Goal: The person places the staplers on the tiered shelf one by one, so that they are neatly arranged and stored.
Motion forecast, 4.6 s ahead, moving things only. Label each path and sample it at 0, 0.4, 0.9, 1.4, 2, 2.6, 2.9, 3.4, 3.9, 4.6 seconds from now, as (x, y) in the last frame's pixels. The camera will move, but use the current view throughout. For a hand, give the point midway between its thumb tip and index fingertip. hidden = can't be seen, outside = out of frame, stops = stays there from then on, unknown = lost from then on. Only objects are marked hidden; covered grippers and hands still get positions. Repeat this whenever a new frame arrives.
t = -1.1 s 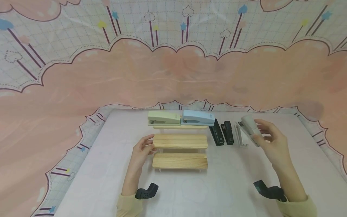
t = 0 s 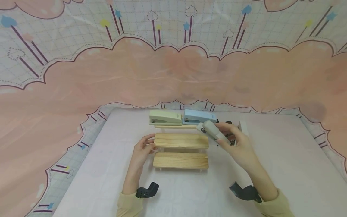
light gray stapler: (214, 133) (196, 137) (181, 139) (172, 138) (166, 138) stops
right hand: (213, 133) (196, 136) (179, 137) (169, 136) (163, 137) (162, 136) (162, 135) (171, 133) (183, 133) (208, 128)

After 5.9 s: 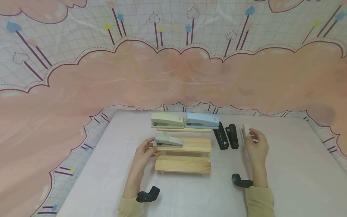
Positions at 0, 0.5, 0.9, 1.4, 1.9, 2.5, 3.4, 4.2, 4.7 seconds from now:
white stapler: (246, 136) (246, 136) (248, 135) (247, 136) (247, 139) (249, 136) (254, 129) (250, 131) (245, 132)
right hand: (245, 133) (248, 135) (247, 135) (247, 136) (247, 138) (249, 135) (254, 128) (250, 127) (248, 128)

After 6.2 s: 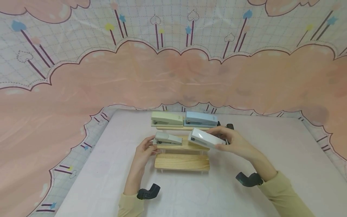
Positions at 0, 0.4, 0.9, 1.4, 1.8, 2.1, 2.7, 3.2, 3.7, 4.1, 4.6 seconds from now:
white stapler: (207, 139) (202, 142) (200, 142) stops
black stapler with rounded top: (230, 127) (230, 127) (230, 127) (230, 127) (230, 127) (230, 127) (230, 127) (230, 127) (230, 127) (230, 127) (233, 134)
right hand: (207, 139) (201, 141) (200, 141) (200, 138) (201, 139) (201, 139) (211, 134) (227, 129) (233, 130) (234, 133) (230, 134)

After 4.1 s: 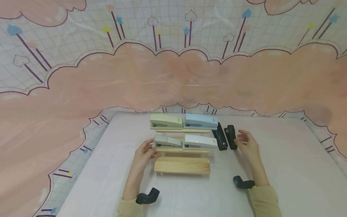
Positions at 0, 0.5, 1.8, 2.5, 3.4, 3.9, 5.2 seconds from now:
black stapler with rounded top: (231, 137) (231, 137) (232, 137) (238, 135) (243, 136) (236, 139) (193, 153)
right hand: (234, 134) (230, 135) (232, 136) (239, 133) (245, 134) (236, 137) (197, 152)

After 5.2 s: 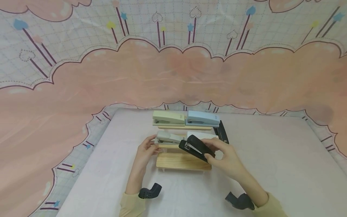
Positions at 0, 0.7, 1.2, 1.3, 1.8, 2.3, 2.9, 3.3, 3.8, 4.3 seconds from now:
black stapler with rounded top: (197, 148) (180, 157) (173, 161) stops
right hand: (199, 148) (179, 156) (171, 159) (171, 159) (169, 159) (169, 158) (169, 158) (171, 157) (179, 155) (193, 149)

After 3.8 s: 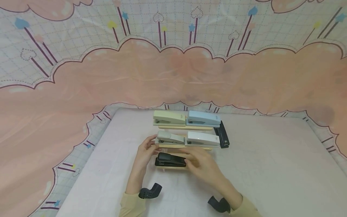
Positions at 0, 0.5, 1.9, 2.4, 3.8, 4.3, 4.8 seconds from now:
right hand: (179, 155) (194, 149) (223, 128) (220, 128) (218, 127) (219, 128) (223, 129)

